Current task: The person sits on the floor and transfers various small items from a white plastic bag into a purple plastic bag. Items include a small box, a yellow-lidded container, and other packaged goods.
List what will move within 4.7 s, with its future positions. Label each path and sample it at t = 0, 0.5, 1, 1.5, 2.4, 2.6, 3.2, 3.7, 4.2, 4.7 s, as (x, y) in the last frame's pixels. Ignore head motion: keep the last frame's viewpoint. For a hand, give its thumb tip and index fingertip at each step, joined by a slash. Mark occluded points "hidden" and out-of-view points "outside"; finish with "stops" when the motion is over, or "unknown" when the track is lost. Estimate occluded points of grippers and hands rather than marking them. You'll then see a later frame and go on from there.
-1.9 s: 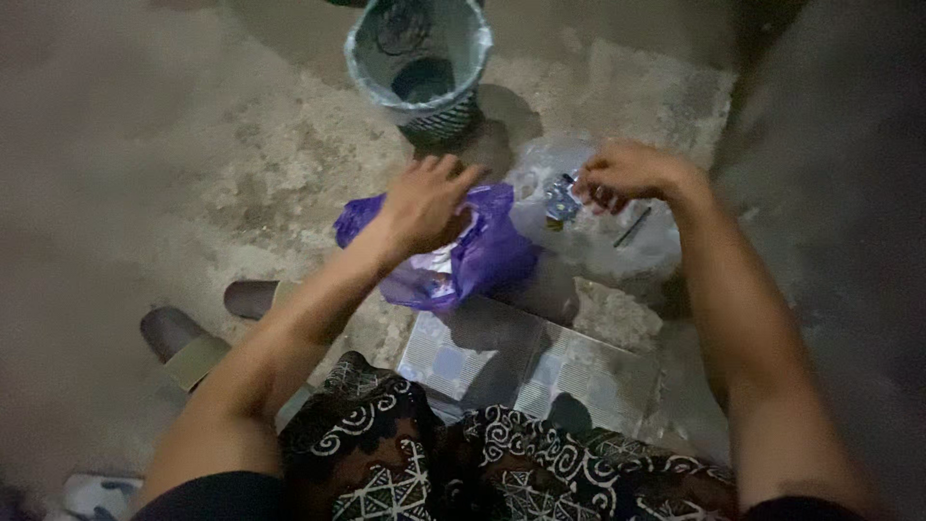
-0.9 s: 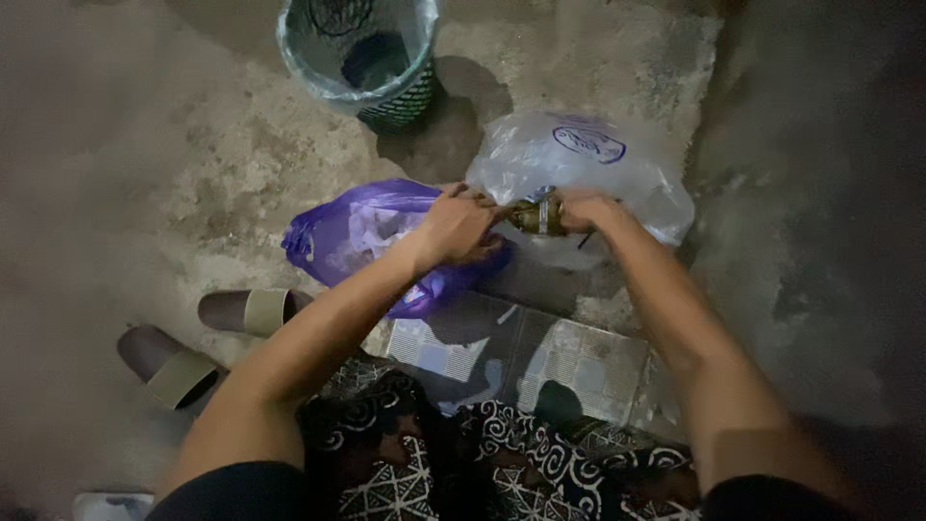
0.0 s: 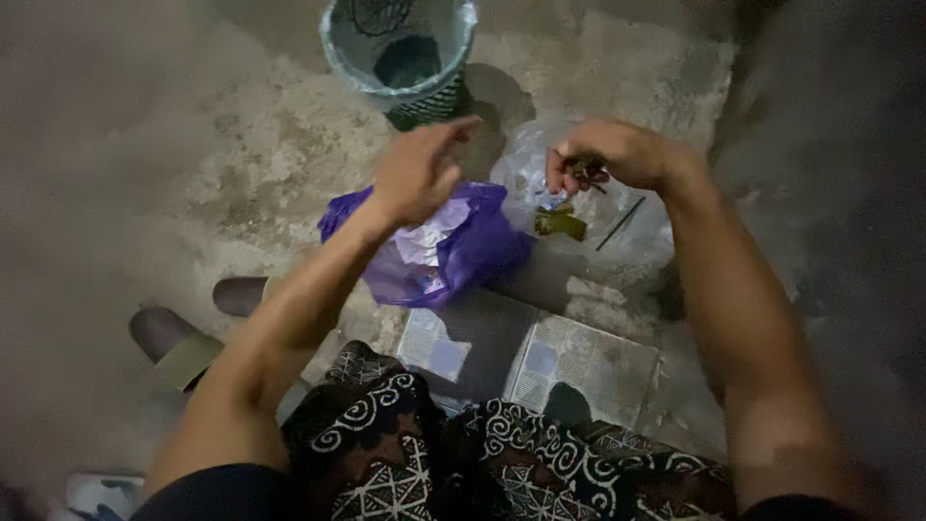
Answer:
translucent white plastic bag: (586, 210) (586, 210) (586, 210) (597, 178) (592, 183) (594, 181) (554, 203) stops
purple plastic bag: (434, 246) (434, 246) (434, 246) (407, 235) (407, 239) (409, 239) (424, 248) stops
olive-yellow wrapper: (560, 224) (560, 224) (560, 224) (560, 224) (544, 216) (557, 211) (561, 211) (548, 203) (367, 236) hidden
left hand: (453, 170)/(472, 118) (337, 128)/(335, 88) (457, 209)/(474, 156) (520, 243)/(530, 205) (508, 244)/(517, 217) (508, 239)/(517, 211) (410, 163)/(416, 119) (377, 187)/(380, 152) (336, 146)/(334, 116) (443, 203)/(459, 154)
right hand: (561, 148)/(553, 189) (421, 216)/(405, 213) (542, 166)/(541, 188) (573, 246)/(560, 251) (556, 221)/(559, 219) (559, 229)/(570, 220) (569, 215)/(585, 201) (568, 204)/(587, 186) (410, 245)/(407, 208) (539, 185)/(555, 194)

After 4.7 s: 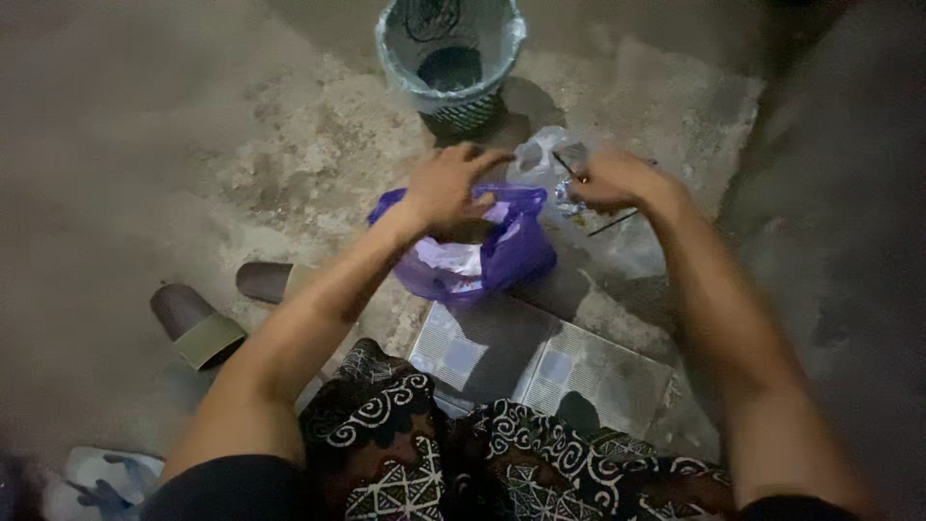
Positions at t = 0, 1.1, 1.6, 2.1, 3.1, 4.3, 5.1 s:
translucent white plastic bag: (596, 210) (626, 182) (619, 184) (621, 189) (629, 202) (609, 207) (608, 194)
blue and gold foil packet: (569, 198) (565, 206) (558, 211) (567, 196) (458, 205) (470, 203) (470, 203)
black drinking straws: (612, 223) (612, 223) (612, 223) (612, 223) hidden (590, 244) (582, 190)
left hand: (488, 199)/(508, 155) (536, 227)/(555, 202) (538, 225)/(554, 201) (538, 218)/(550, 193) (391, 124)/(403, 102) (558, 223)/(569, 183) (552, 217)/(572, 179)
right hand: (575, 192)/(588, 202) (572, 217)/(565, 208) (565, 219)/(568, 215) (557, 200)/(571, 185) (475, 199)/(463, 173) (605, 228)/(611, 225) (582, 195)/(589, 193)

